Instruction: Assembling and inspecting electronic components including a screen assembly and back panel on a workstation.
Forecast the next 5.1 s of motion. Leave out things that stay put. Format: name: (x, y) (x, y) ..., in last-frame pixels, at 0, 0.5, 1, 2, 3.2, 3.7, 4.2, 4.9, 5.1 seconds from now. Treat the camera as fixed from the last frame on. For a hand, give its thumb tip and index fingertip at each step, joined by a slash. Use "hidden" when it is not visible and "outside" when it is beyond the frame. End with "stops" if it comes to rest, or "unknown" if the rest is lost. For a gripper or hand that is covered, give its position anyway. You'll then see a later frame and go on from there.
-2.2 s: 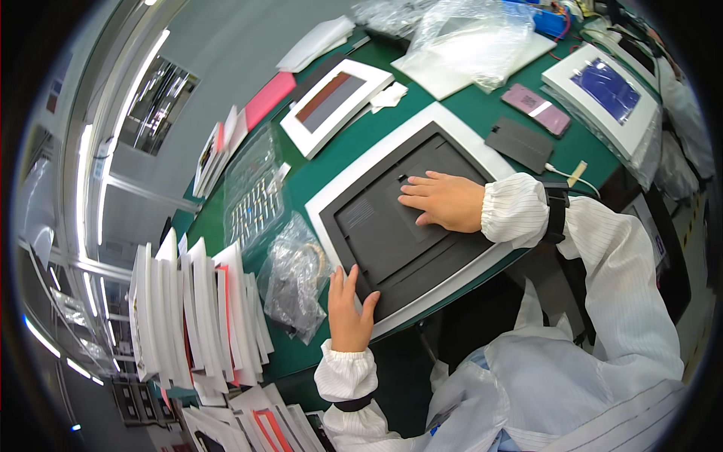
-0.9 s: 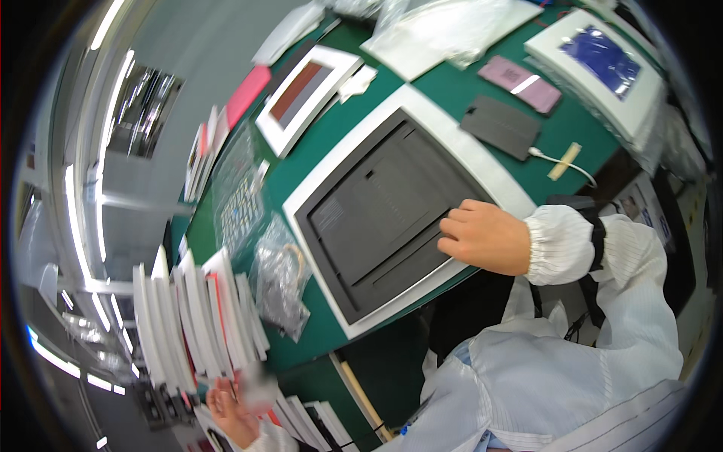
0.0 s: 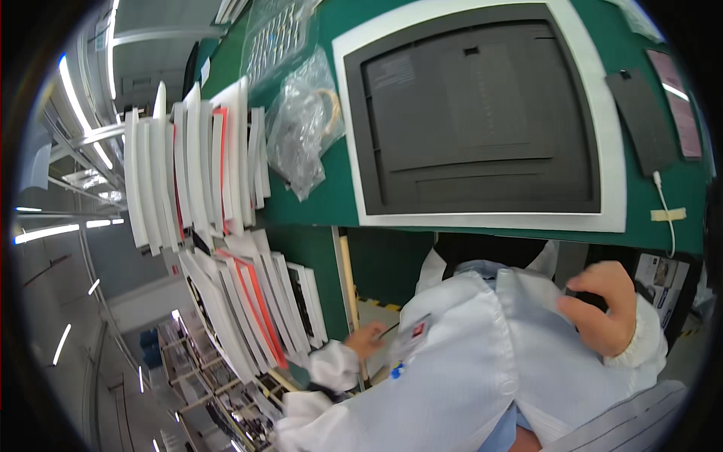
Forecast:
white-framed red screen assembly with black back: (474, 113) (474, 113) (474, 113) (474, 113) (469, 112) (476, 119) outside (467, 52) (475, 57)
left hand: (382, 339)/(382, 334) (405, 346)/(403, 345) (401, 368)/(400, 367) (159, 222)/(159, 211) (385, 163)/(382, 168) (346, 163)/(348, 136) (282, 63)/(286, 53) (349, 35)/(359, 49) (362, 40)/(370, 56)
right hand: (572, 312)/(572, 299) (582, 290)/(582, 284) (590, 282)/(588, 274) (565, 294)/(558, 287) (592, 160)/(612, 160) (607, 150)/(622, 153) (588, 25)/outside (584, 42)/(590, 66) (582, 48)/(588, 67)

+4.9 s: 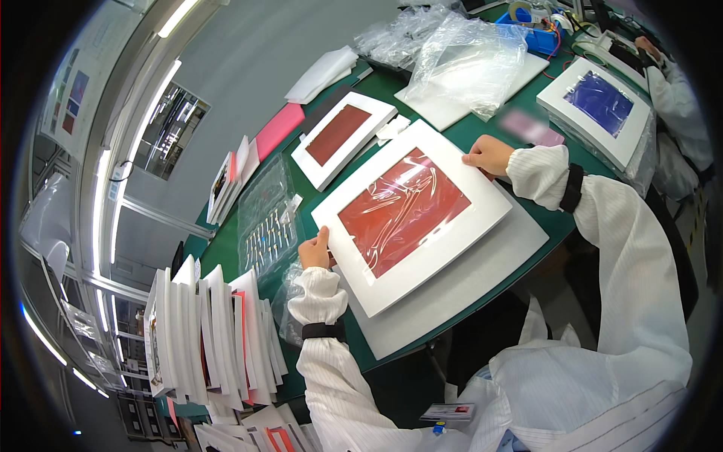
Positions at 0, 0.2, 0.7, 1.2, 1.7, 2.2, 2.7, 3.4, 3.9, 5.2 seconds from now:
white-framed red screen assembly with black back: (403, 211) (409, 214) (407, 214) (407, 217) (410, 214) (410, 214) (410, 214) (410, 214) (410, 214) (413, 228)
left hand: (324, 225)/(332, 236) (332, 229)/(340, 242) (335, 228)/(342, 239) (331, 241)/(332, 244) (412, 350)/(374, 320) (406, 345)/(379, 319) (404, 346)/(381, 323) (336, 288)/(324, 277) (355, 290)/(357, 291) (361, 289)/(369, 291)
right hand: (462, 158)/(474, 170) (464, 162)/(474, 171) (465, 174)/(462, 154) (481, 198)/(472, 167) (521, 273)/(514, 217) (521, 273)/(516, 218) (521, 274)/(515, 220) (518, 274)/(515, 220) (518, 249)/(515, 202) (488, 214)/(493, 210)

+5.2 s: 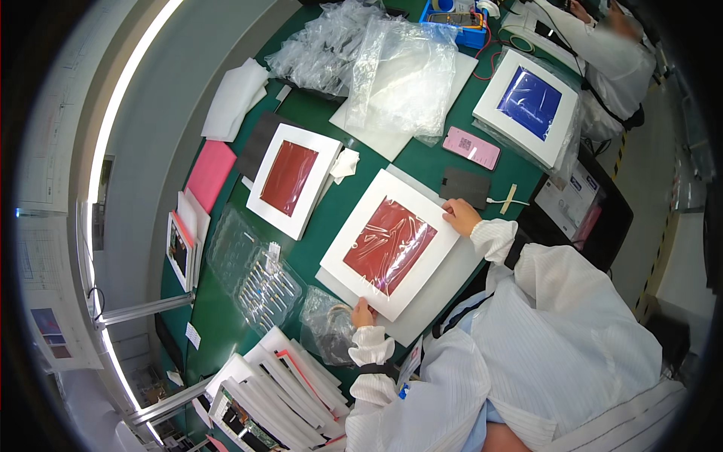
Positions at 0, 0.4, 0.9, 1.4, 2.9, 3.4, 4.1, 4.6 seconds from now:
white-framed red screen assembly with black back: (390, 245) (392, 240) (401, 233) (408, 230) (394, 239) (393, 242) (388, 243) (385, 175)
left hand: (361, 297)/(366, 295) (373, 293)/(369, 291) (385, 288)/(382, 284) (390, 287)/(385, 284) (379, 290)/(375, 289) (367, 288)/(374, 290) (371, 298)/(367, 291) (373, 250)/(362, 239)
right hand: (444, 216)/(446, 210) (436, 199)/(450, 193) (453, 189)/(454, 191) (462, 182)/(458, 182) (444, 201)/(448, 196) (442, 205)/(447, 201) (443, 246)/(443, 244) (453, 174)/(451, 172)

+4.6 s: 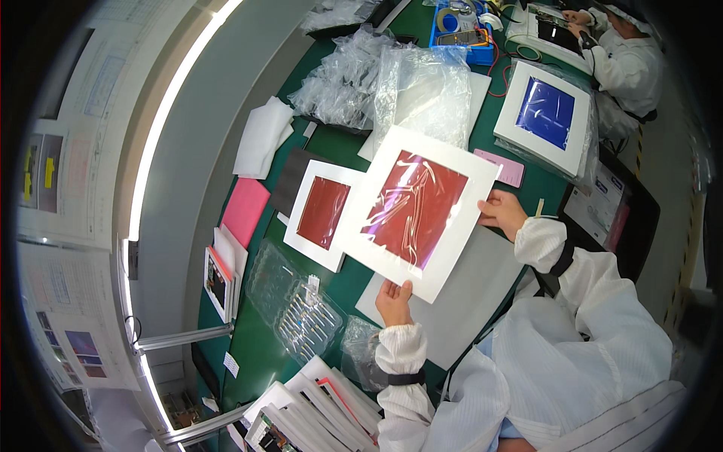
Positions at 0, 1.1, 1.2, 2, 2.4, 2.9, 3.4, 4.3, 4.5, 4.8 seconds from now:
white-framed red screen assembly with black back: (415, 209) (430, 128) stops
white-framed red screen assembly: (323, 212) (323, 214) (312, 225) (324, 216) (350, 249) (436, 281) stops
clear protective film: (323, 212) (323, 214) (312, 225) (324, 217) (351, 249) (437, 281) (435, 277) (393, 333) (371, 356) (384, 375)
left hand: (409, 282)/(397, 272) (344, 279)/(334, 279) (337, 284)/(327, 285) (335, 281)/(332, 280) (370, 334)/(362, 324) (446, 352)/(436, 345) (442, 342)/(416, 334) (449, 340)/(426, 335) (441, 342)/(422, 341) (389, 369)/(402, 352)
right hand: (479, 201)/(477, 199) (391, 189)/(387, 184) (378, 192)/(374, 188) (363, 180)/(364, 179) (424, 218)/(416, 209) (504, 256)/(497, 245) (482, 253)/(481, 246) (415, 363)/(413, 360) (413, 384)/(411, 381) (436, 394)/(431, 398)

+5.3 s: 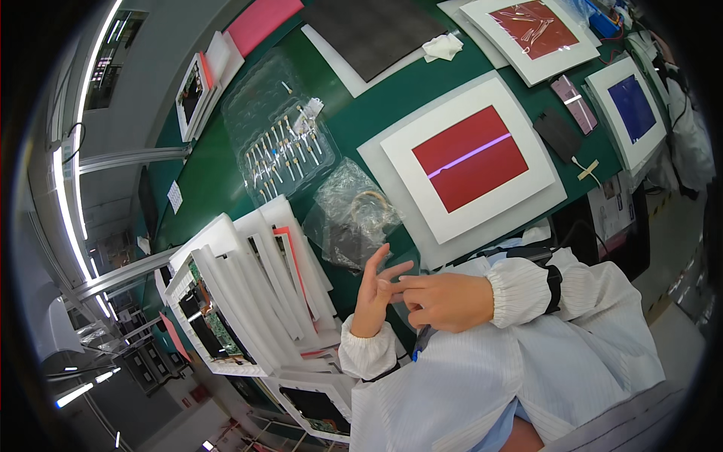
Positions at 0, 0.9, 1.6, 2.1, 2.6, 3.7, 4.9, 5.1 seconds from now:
clear protective film: (378, 237) (393, 196) (387, 207) (380, 209) (380, 207) (380, 207) (382, 207) (374, 200)
left hand: (376, 277)/(386, 247) (366, 245)/(352, 242) (371, 251)/(362, 250) (367, 257)/(353, 255) (367, 258)/(352, 255) (369, 255)/(354, 255) (373, 259)/(357, 260) (374, 263)/(358, 264)
right hand: (430, 317)/(429, 318) (438, 235)/(427, 233) (513, 198)/(511, 187) (558, 196)/(561, 187) (549, 194)/(553, 187) (554, 196)/(553, 197) (559, 207)/(564, 194) (556, 225)/(557, 216)

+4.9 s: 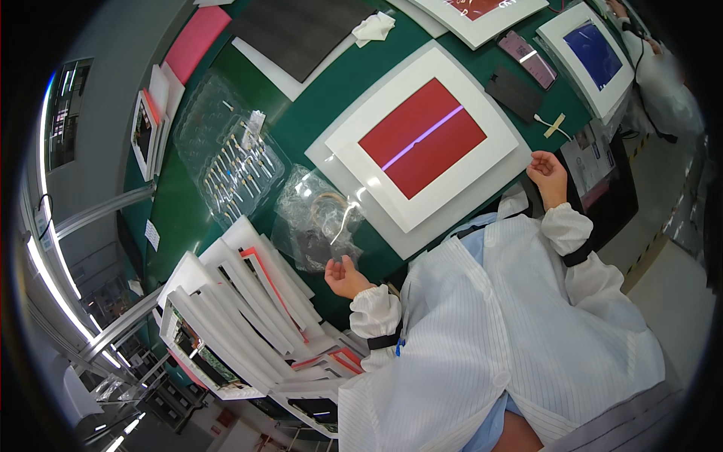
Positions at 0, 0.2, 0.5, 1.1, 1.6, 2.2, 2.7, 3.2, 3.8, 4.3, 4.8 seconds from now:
left hand: (346, 257)/(331, 262) (347, 261)/(332, 266) (407, 280)/(406, 275) (424, 259)/(423, 266) (415, 252)/(413, 254) (419, 258)/(415, 257) (456, 259)/(459, 245) (452, 244)/(447, 242) (418, 271)/(413, 263) (412, 267)/(411, 260) (411, 267)/(411, 263)
right hand: (529, 169)/(532, 155) (529, 189)/(529, 179) (527, 204)/(530, 202) (522, 179)/(522, 170) (507, 186)/(509, 172) (512, 177)/(510, 166) (511, 228)/(510, 224) (489, 219)/(490, 210) (533, 205)/(537, 198) (526, 233)/(529, 227) (534, 218)/(531, 208)

